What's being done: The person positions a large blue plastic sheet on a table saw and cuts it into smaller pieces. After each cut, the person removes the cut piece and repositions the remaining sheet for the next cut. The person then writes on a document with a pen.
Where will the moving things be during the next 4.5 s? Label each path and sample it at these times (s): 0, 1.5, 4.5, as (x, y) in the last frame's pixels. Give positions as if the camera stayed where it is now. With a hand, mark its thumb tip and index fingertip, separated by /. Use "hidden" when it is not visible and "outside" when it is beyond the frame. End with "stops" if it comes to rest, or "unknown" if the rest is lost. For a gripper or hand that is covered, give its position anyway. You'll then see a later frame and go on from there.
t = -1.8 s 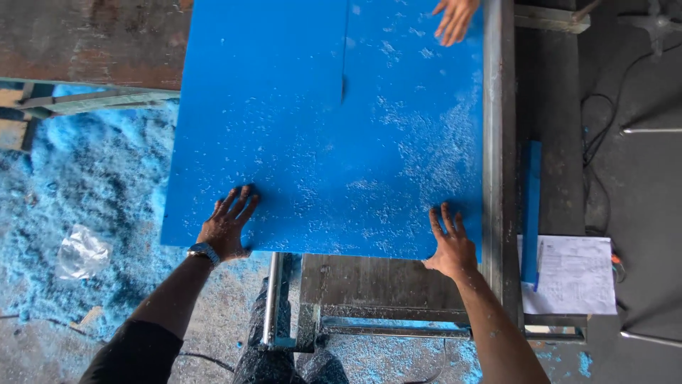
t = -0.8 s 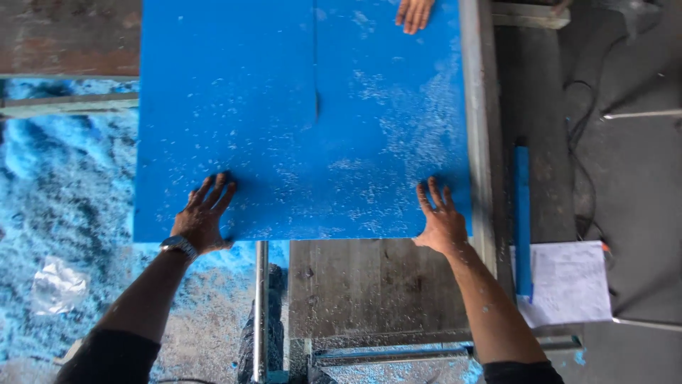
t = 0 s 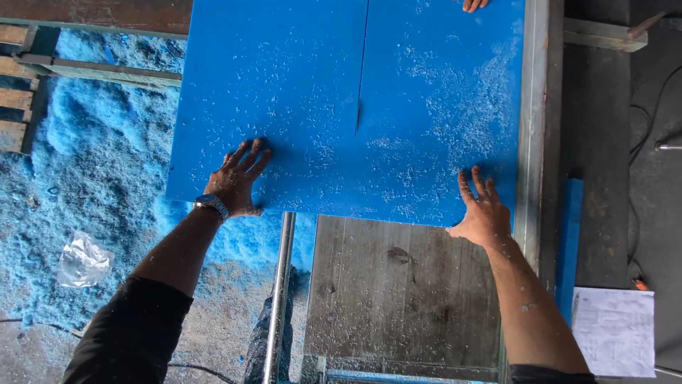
large blue plastic sheet: (350, 109) (354, 78) (268, 71)
left hand: (260, 211)/(269, 151) (266, 150)/(275, 90) (182, 193)/(191, 194)
right hand: (450, 231)/(461, 175) (452, 172)/(462, 118) (266, 230)/(264, 238)

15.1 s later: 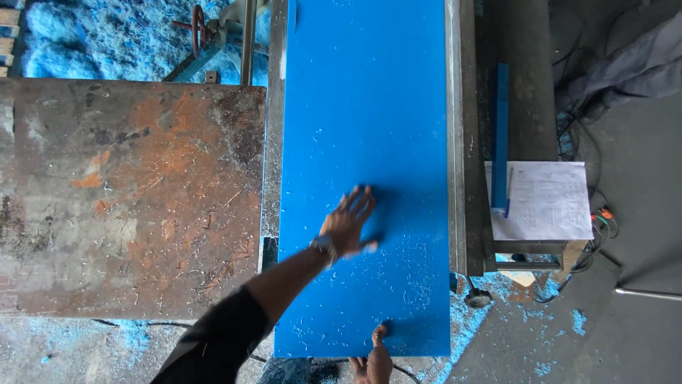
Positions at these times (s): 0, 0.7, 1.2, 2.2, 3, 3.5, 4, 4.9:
large blue plastic sheet: (364, 176) (371, 151) (368, 160) (369, 85) (356, 37) (353, 14) outside outside
left hand: (381, 248)/(374, 201) (336, 327)/(355, 262) (346, 275)/(362, 231) (348, 274)/(351, 246) (301, 319)/(294, 312) (319, 267)/(297, 217) (319, 261)/(289, 214) unknown
right hand: (386, 332)/(371, 338) (385, 296)/(372, 304) (388, 297)/(398, 269) (387, 220)/(387, 180) (380, 161)/(378, 117) (378, 129)/(376, 86) (372, 110)/(373, 67) (373, 60)/(377, 26)

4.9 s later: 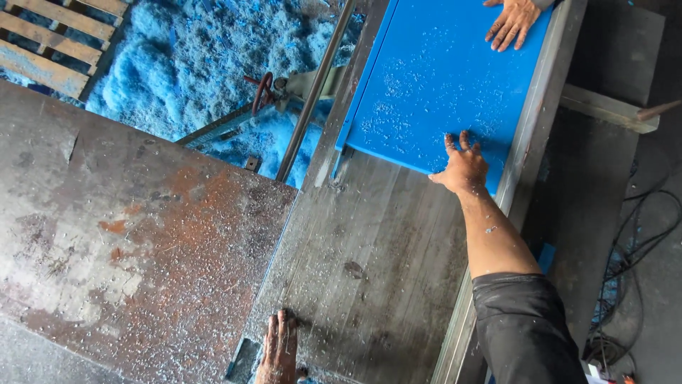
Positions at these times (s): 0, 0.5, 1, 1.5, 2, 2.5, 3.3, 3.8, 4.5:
large blue plastic sheet: (442, 77) (473, 21) outside hidden hidden hidden hidden hidden hidden
right hand: (434, 174)/(449, 137) (458, 124)/(462, 120) (400, 256)/(408, 251) outside outside (510, 382)/(507, 381) outside outside outside/(521, 383)

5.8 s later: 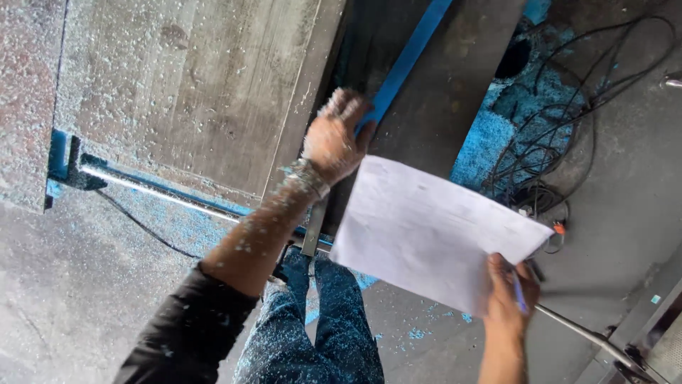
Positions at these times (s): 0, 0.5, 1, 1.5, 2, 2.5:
narrow blue plastic strip: (405, 62) (401, 82) stops
printed paper document: (432, 235) (371, 193) (360, 195) stops
blue ballpoint pen: (517, 288) (444, 228) (454, 198) (460, 185) (458, 174) (461, 175)
left hand: (365, 125)/(367, 106) (391, 225)/(406, 194) (405, 227)/(408, 200) (408, 210)/(406, 185) (406, 221)/(406, 196) (405, 226)/(411, 201)
right hand: (493, 258)/(497, 254) (429, 209)/(446, 205) (427, 200)/(438, 190) (427, 194)/(434, 188) (427, 192)/(432, 185) (431, 194)/(437, 187)

